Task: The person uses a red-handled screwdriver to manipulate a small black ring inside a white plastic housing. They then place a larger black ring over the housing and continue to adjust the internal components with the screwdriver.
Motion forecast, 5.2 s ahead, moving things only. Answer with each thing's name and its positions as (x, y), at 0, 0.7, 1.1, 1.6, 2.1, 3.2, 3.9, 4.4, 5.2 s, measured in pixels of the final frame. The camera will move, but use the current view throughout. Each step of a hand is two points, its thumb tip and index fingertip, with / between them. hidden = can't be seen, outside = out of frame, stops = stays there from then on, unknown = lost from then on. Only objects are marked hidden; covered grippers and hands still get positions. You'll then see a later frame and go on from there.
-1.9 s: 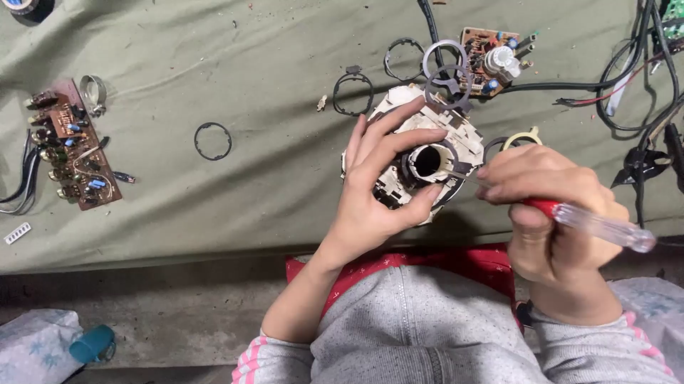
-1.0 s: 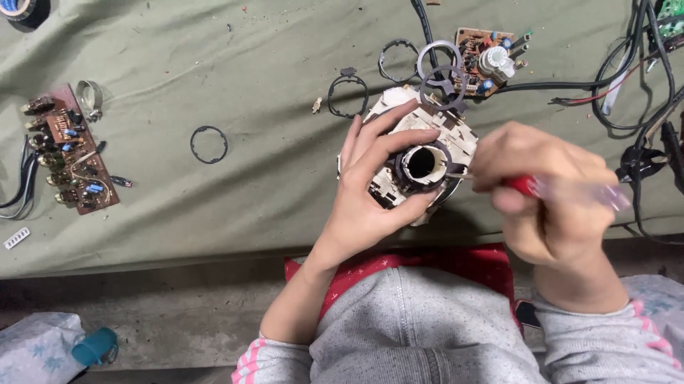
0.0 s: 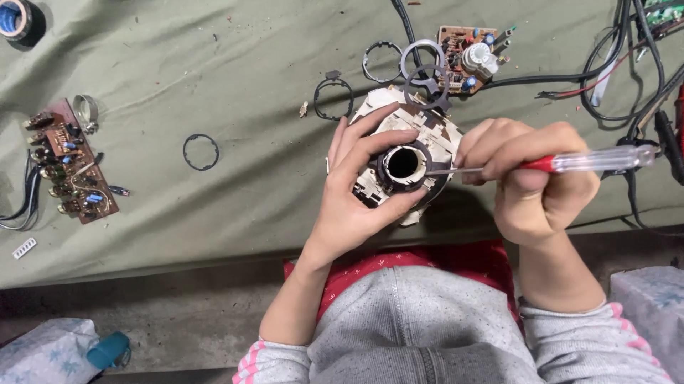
red and clear handled screwdriver: (545, 164) (534, 171) (516, 186) (537, 216) (507, 236) (454, 180) (492, 196) (504, 188) (495, 177)
right hand: (526, 174)/(493, 169) (509, 181)/(482, 170) (479, 187)/(467, 174) (521, 221)/(483, 200) (472, 232)/(456, 211) (441, 164)/(444, 187) (466, 204)/(450, 191) (478, 199)/(456, 184) (474, 185)/(449, 179)

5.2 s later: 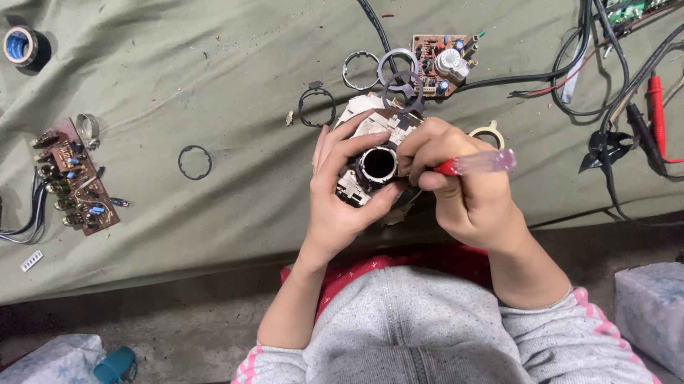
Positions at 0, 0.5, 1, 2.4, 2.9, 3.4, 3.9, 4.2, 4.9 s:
red and clear handled screwdriver: (453, 167) (421, 139) (405, 127) (464, 225) (465, 223) (468, 214) (477, 233) (469, 247) (468, 187)
right hand: (431, 174)/(415, 173) (401, 146)/(402, 159) (394, 139)/(393, 150) (442, 224)/(421, 203) (442, 222)/(421, 201) (443, 212)/(420, 199) (458, 233)/(430, 212) (454, 244)/(431, 219) (441, 197)/(424, 180)

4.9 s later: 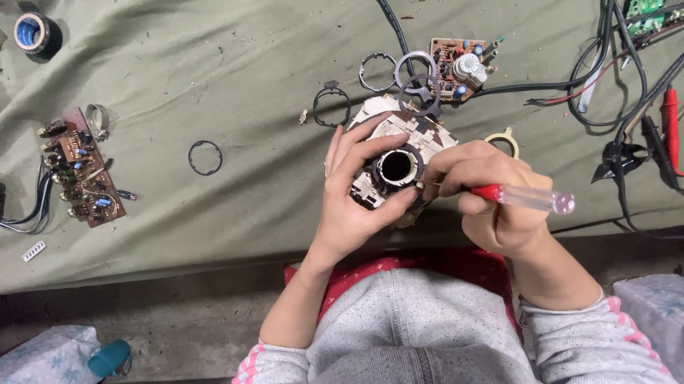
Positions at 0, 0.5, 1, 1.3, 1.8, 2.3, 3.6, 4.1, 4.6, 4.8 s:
red and clear handled screwdriver: (494, 193) (499, 178) (435, 141) (487, 189) (517, 213) (473, 157) (506, 215) (494, 211) (485, 206) (500, 210)
right hand: (467, 202)/(446, 184) (472, 186)/(454, 173) (430, 146)/(423, 162) (461, 191)/(444, 181) (509, 216)/(470, 199) (453, 159)/(435, 157) (487, 216)/(451, 199) (474, 216)/(444, 196) (462, 211)/(442, 194) (479, 215)/(448, 195)

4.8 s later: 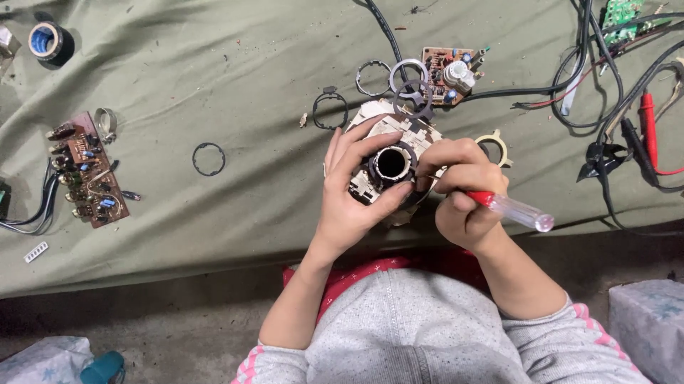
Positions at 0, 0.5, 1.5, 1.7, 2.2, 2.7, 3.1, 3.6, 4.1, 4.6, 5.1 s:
red and clear handled screwdriver: (486, 198) (480, 197) (483, 199) (491, 192) (494, 190) (490, 184) (429, 137) (466, 170) (499, 164) (511, 190) (510, 254)
right hand: (466, 201)/(439, 188) (459, 199)/(435, 192) (464, 202)/(437, 196) (469, 193)/(440, 189) (474, 191)/(440, 190) (466, 187)/(440, 184) (420, 144)/(409, 153) (451, 175)/(430, 173) (480, 167)/(453, 169) (505, 192)/(471, 181) (501, 254)/(492, 230)

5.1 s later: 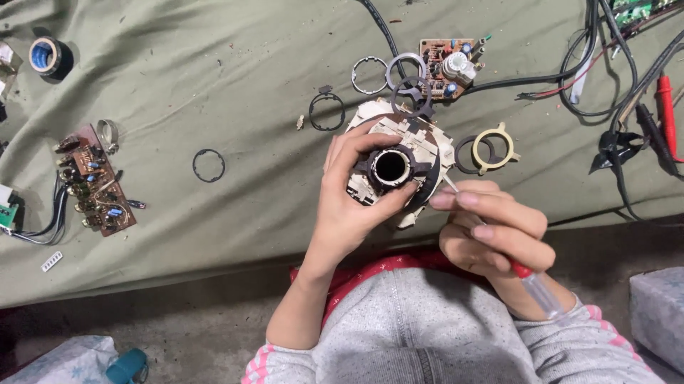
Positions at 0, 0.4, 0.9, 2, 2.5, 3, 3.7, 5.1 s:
red and clear handled screwdriver: (511, 259) (529, 248) (538, 220) (491, 162) (412, 191) (506, 184) (445, 172) (434, 181)
white plastic yoke housing: (391, 163) (394, 163) (400, 161) (400, 175) (381, 183) (373, 191) (387, 195) (403, 183)
cream ring with tabs: (493, 148) (493, 148) (493, 148) (485, 153) (395, 170) (493, 124) (524, 119) (524, 119)
large black ring with tabs: (474, 155) (474, 155) (474, 155) hidden (380, 186) (375, 183) (385, 181) (394, 173)
left hand: (412, 185)/(395, 143) (414, 185)/(393, 144) (416, 191)/(387, 134) (411, 197)/(386, 145) (401, 209)/(377, 147) (403, 218)/(366, 140) (398, 219)/(376, 147) (369, 182)/(374, 162)
right hand: (501, 259)/(492, 233) (516, 247)/(492, 211) (520, 217)/(479, 185) (477, 175)/(491, 165) (392, 204)/(399, 190) (481, 163)/(491, 149) (423, 176)/(426, 176) (419, 178)/(415, 159)

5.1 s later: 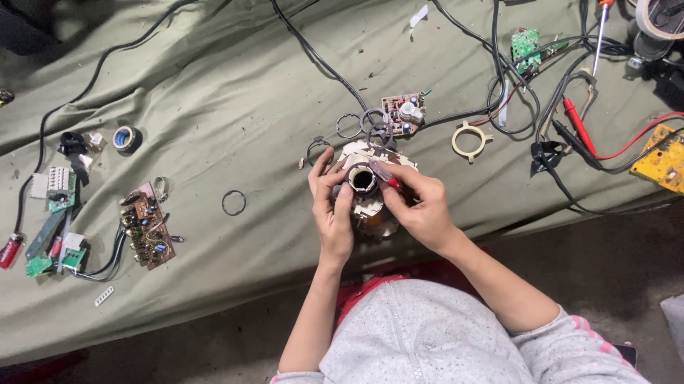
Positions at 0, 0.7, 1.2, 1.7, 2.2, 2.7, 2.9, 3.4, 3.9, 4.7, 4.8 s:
red and clear handled screwdriver: (392, 182) (390, 182) (394, 180) (391, 179) (390, 175) (389, 174) (389, 173) (386, 182) (411, 190) (464, 148) (463, 149)
white plastic yoke housing: (371, 187) (376, 187) (385, 186) (376, 188) stops
large black ring with tabs: (361, 178) (373, 177) (387, 177) (377, 174) (366, 173) (367, 174) (368, 173) (369, 171) (370, 177) stops
left hand: (346, 187)/(350, 176) (341, 180)/(347, 171) (338, 172)/(341, 156) (345, 164)/(351, 167) (350, 163)/(355, 169) (352, 159)/(353, 169) (351, 158)/(352, 168) (339, 167)/(349, 162) (373, 205)/(349, 167) (250, 209)/(207, 207) (250, 206)/(214, 205)
right hand: (382, 182)/(375, 167) (368, 191)/(370, 177) (364, 193)/(372, 174) (357, 191)/(365, 171) (362, 191)/(366, 171) (361, 191)/(361, 170) (362, 190)/(362, 170) (358, 193)/(360, 169) (384, 198)/(386, 179) (461, 151)/(467, 147) (461, 151)/(466, 146)

